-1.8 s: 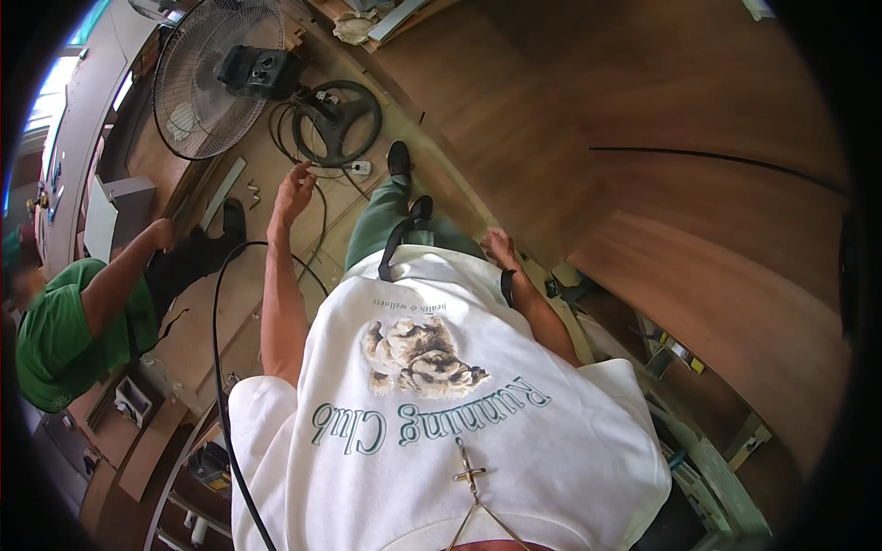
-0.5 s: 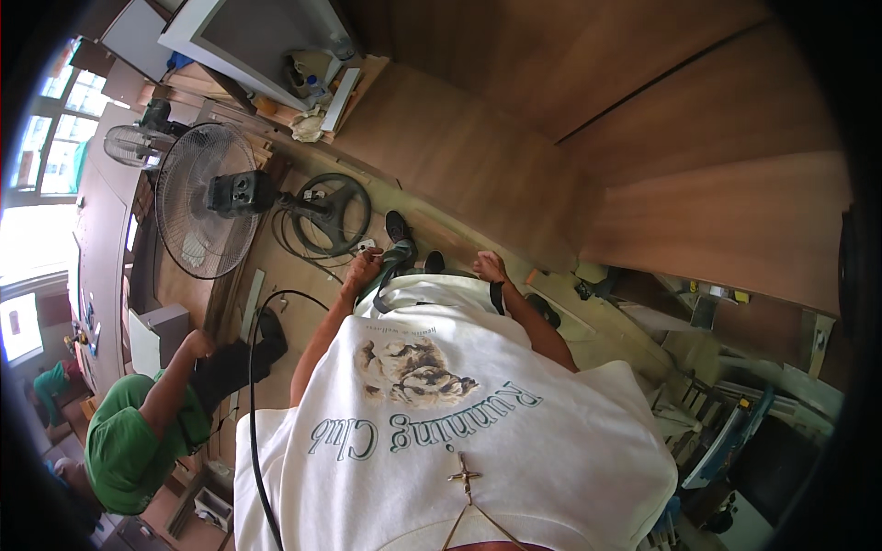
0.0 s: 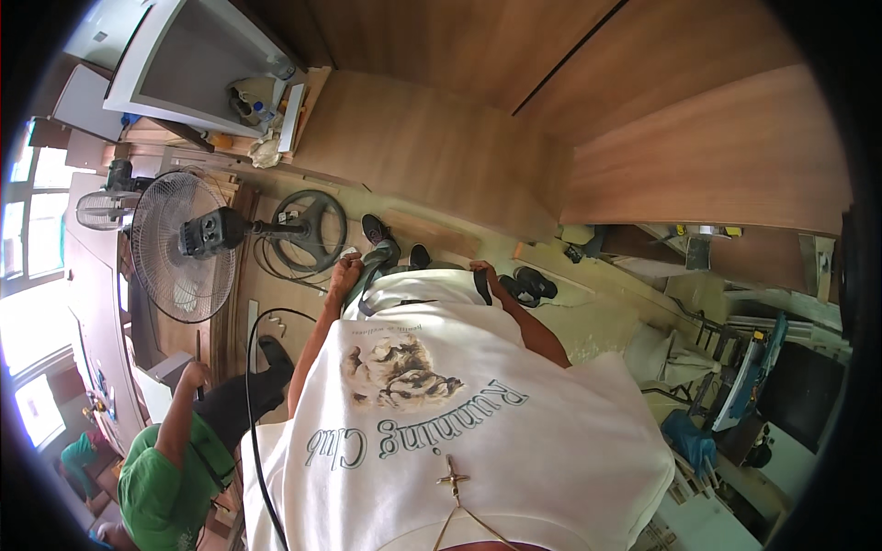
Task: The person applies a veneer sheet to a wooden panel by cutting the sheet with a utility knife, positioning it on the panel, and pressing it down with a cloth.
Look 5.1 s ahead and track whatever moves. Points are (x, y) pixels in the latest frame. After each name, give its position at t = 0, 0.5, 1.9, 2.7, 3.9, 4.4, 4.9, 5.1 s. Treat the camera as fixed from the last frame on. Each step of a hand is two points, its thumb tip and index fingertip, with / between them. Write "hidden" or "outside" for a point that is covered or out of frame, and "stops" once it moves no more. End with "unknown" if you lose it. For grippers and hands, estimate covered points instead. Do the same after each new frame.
left hand: (365, 261)/(367, 255) (363, 260)/(365, 255) (336, 180)/(330, 185) (327, 181)/(324, 187) stops
right hand: (477, 268)/(473, 263) (462, 241)/(461, 240) (462, 229)/(464, 232) (461, 229)/(460, 228) (465, 232)/(464, 230) stops

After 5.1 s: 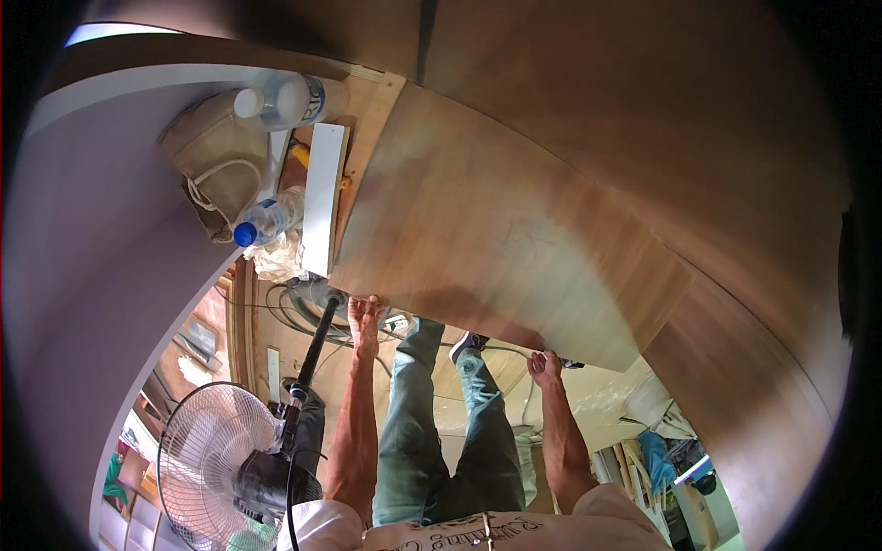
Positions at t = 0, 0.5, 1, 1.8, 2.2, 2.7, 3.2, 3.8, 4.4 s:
left hand: (374, 298)/(368, 295) (382, 291)/(379, 290) (381, 289)/(375, 291) (368, 288)/(359, 286) (421, 240)/(398, 203) (422, 246)/(401, 200) stops
right hand: (546, 349)/(543, 351) (522, 277)/(532, 263) (464, 281)/(469, 263) (512, 336)/(519, 325) (520, 281)/(524, 267) (423, 121)/(430, 96) (423, 118)/(432, 91) (428, 142)/(432, 101) (426, 131)/(432, 94)

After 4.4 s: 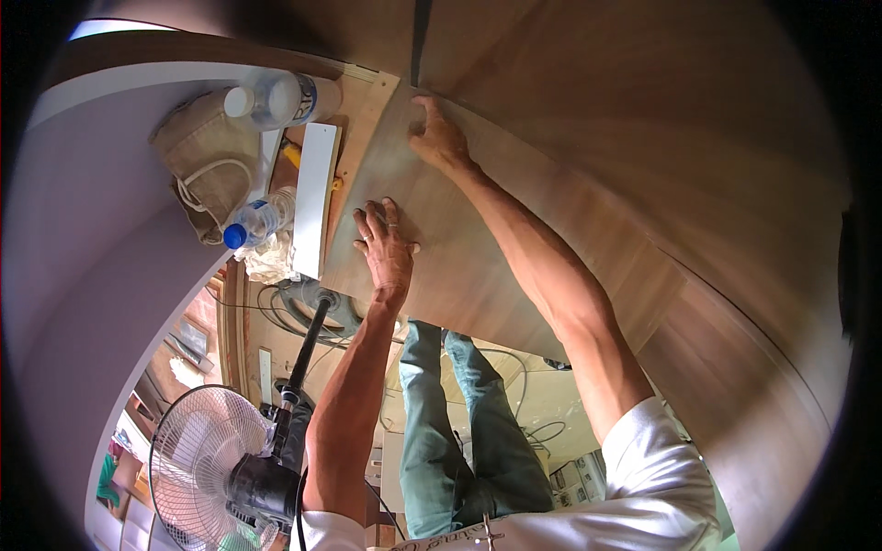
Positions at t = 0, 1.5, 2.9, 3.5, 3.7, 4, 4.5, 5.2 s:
crumpled off-white cloth: (269, 256) (362, 276) (438, 145) (447, 147) (446, 142) (442, 143) (433, 140) (451, 163)
left hand: (410, 246)/(390, 200) (431, 230)/(402, 197) (412, 245)/(387, 200) stops
right hand: (413, 132)/(420, 95) (373, 285)/(357, 262) (424, 119)/(424, 91) (434, 125)/(430, 98) (424, 121)/(422, 92) (424, 119)/(423, 93) (420, 118)/(417, 89) (436, 138)/(432, 118)

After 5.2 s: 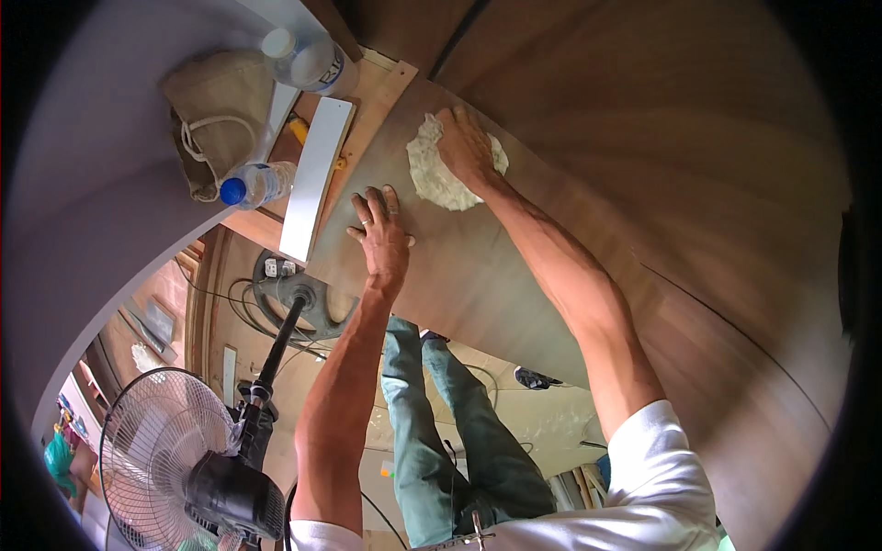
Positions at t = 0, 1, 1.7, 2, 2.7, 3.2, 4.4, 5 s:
crumpled off-white cloth: (453, 161) (441, 187) (431, 142) (429, 136) (439, 141) (430, 134) (267, 109) (267, 109)
left hand: (407, 240)/(388, 190) (407, 240)/(387, 189) (408, 240)/(389, 189) (407, 241)/(390, 190) (406, 242)/(389, 190) (407, 240)/(389, 189) (407, 226)/(382, 184) (350, 261)/(348, 261)
right hand: (445, 133)/(443, 113) (431, 113)/(435, 84) (417, 139)/(432, 100) (417, 120)/(435, 84) (442, 120)/(439, 86) (436, 116)/(432, 82) (491, 365)/(500, 352) (525, 352)/(516, 347)

